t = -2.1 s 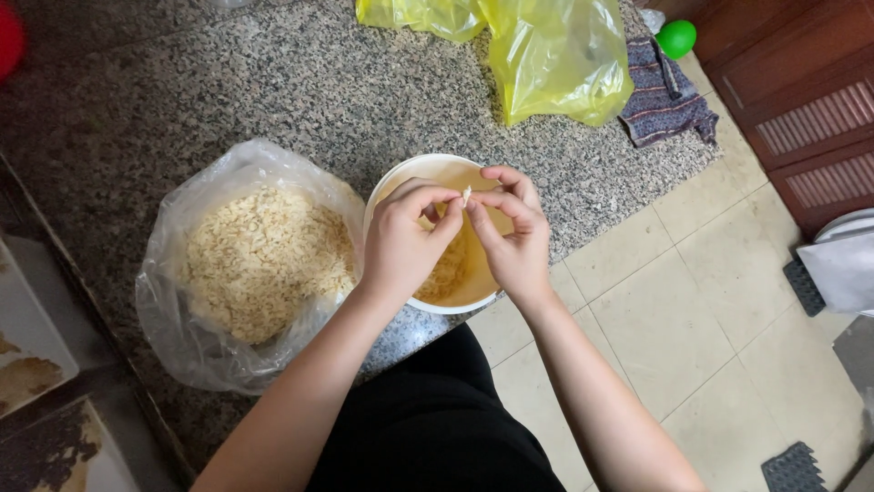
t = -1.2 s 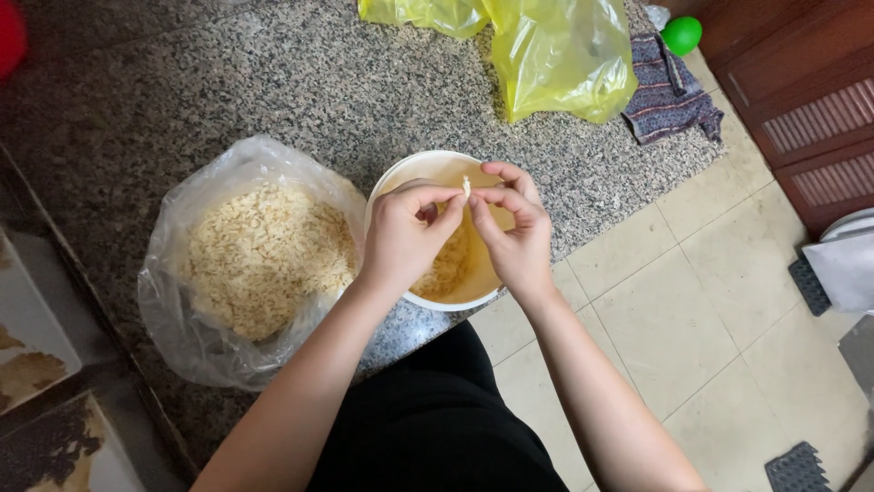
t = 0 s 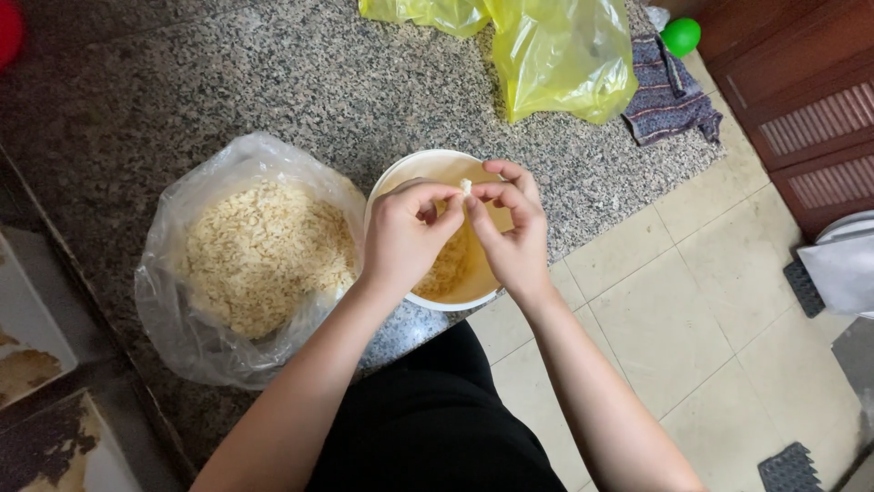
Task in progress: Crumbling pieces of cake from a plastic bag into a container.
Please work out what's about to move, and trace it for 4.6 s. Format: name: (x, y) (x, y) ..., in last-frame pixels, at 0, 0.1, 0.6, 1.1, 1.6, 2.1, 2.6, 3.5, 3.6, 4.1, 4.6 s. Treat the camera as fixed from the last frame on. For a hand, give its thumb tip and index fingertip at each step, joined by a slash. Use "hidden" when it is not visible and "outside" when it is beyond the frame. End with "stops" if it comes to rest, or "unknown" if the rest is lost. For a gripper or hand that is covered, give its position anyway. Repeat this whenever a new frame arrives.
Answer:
handful of pale cake pieces: hidden hidden hidden hidden hidden hidden hidden hidden hidden (322, 218) (446, 188)
left hand: (460, 199)/(462, 194) (461, 201)/(462, 194) (461, 203)/(462, 194) (464, 203)/(463, 198) (451, 196)/(460, 180) (447, 197)/(451, 180) (321, 228)/(320, 216) (270, 255)/(256, 261) (268, 254)/(255, 259) (305, 205)/(301, 198) (450, 190)/(446, 159)
right hand: (471, 201)/(471, 191) (472, 200)/(473, 194) (471, 201)/(471, 201) (472, 204)/(472, 198) (497, 196)/(488, 184) (493, 184)/(478, 196) (487, 196)/(480, 183) (492, 193)/(485, 187) (491, 194)/(484, 188) (490, 197)/(484, 192) (479, 208)/(479, 196)

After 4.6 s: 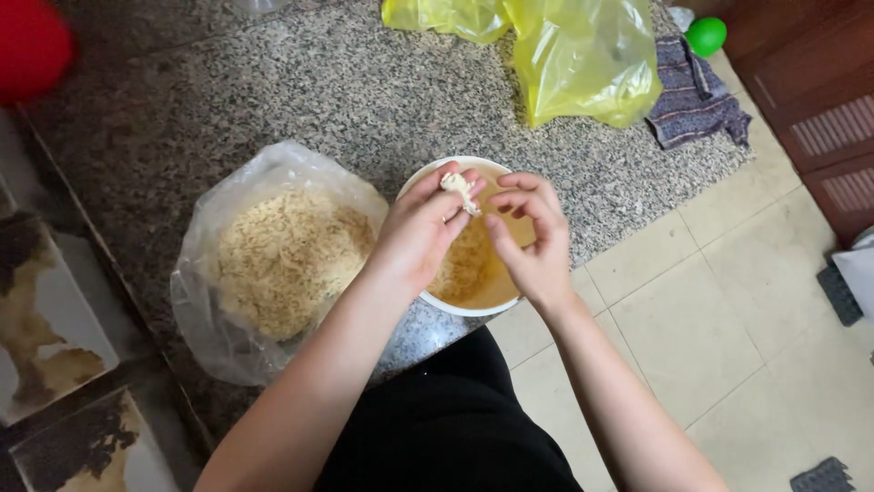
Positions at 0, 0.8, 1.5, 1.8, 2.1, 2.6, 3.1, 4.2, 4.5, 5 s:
handful of pale cake pieces: (460, 191) (470, 223) (461, 215) (456, 215) (454, 215) (455, 212) stops
left hand: (465, 193)/(460, 163) (485, 202)/(487, 194) (461, 197)/(469, 188) (483, 204)/(483, 202) (489, 203)/(487, 201) (484, 204)/(482, 202) (484, 209)/(479, 209) (478, 206)/(476, 205) (483, 209)/(480, 207) (476, 201)/(477, 193)
right hand: (493, 211)/(494, 199) (492, 203)/(490, 200) (505, 199)/(502, 196) (495, 200)/(497, 200) (491, 203)/(490, 199) (492, 202)/(492, 202) (490, 204)/(489, 203) (498, 202)/(501, 194) (490, 205)/(491, 204) (511, 197)/(515, 189)

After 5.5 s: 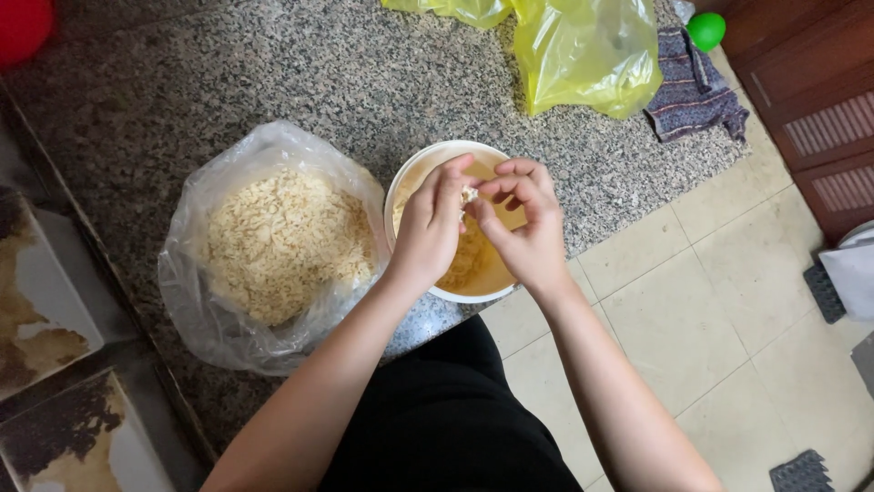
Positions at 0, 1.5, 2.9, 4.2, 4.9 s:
handful of pale cake pieces: (467, 197) (448, 201) (443, 200) (440, 200) (460, 204)
left hand: (454, 171)/(471, 160) (476, 186)/(480, 177) (466, 188)/(465, 185) (467, 177)/(476, 186) (444, 169)/(453, 133)
right hand: (484, 198)/(488, 188) (487, 194)/(486, 192) (511, 179)/(509, 184) (517, 176)/(505, 192) (469, 206)/(468, 194)

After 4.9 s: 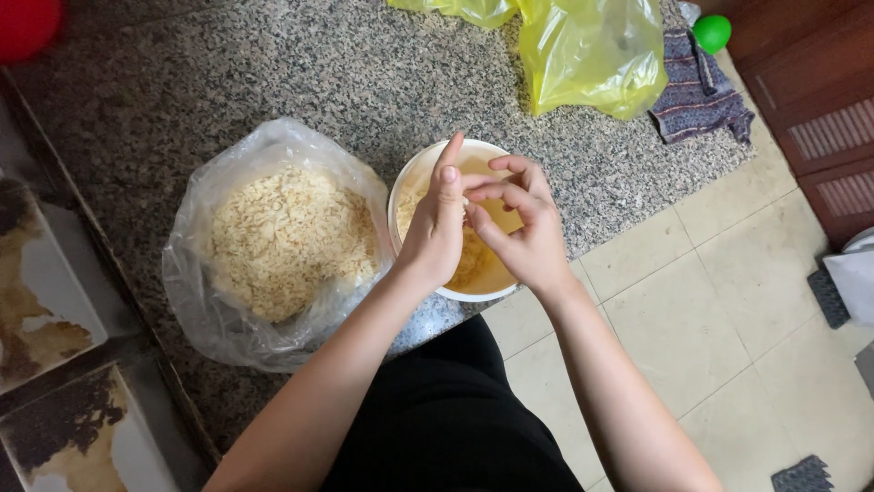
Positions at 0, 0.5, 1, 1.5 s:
left hand: (448, 169)/(457, 133) (485, 199)/(488, 175) (472, 183)/(477, 183) (444, 164)/(467, 157)
right hand: (472, 207)/(471, 195) (495, 187)/(492, 188) (527, 176)/(512, 192) (480, 203)/(479, 203)

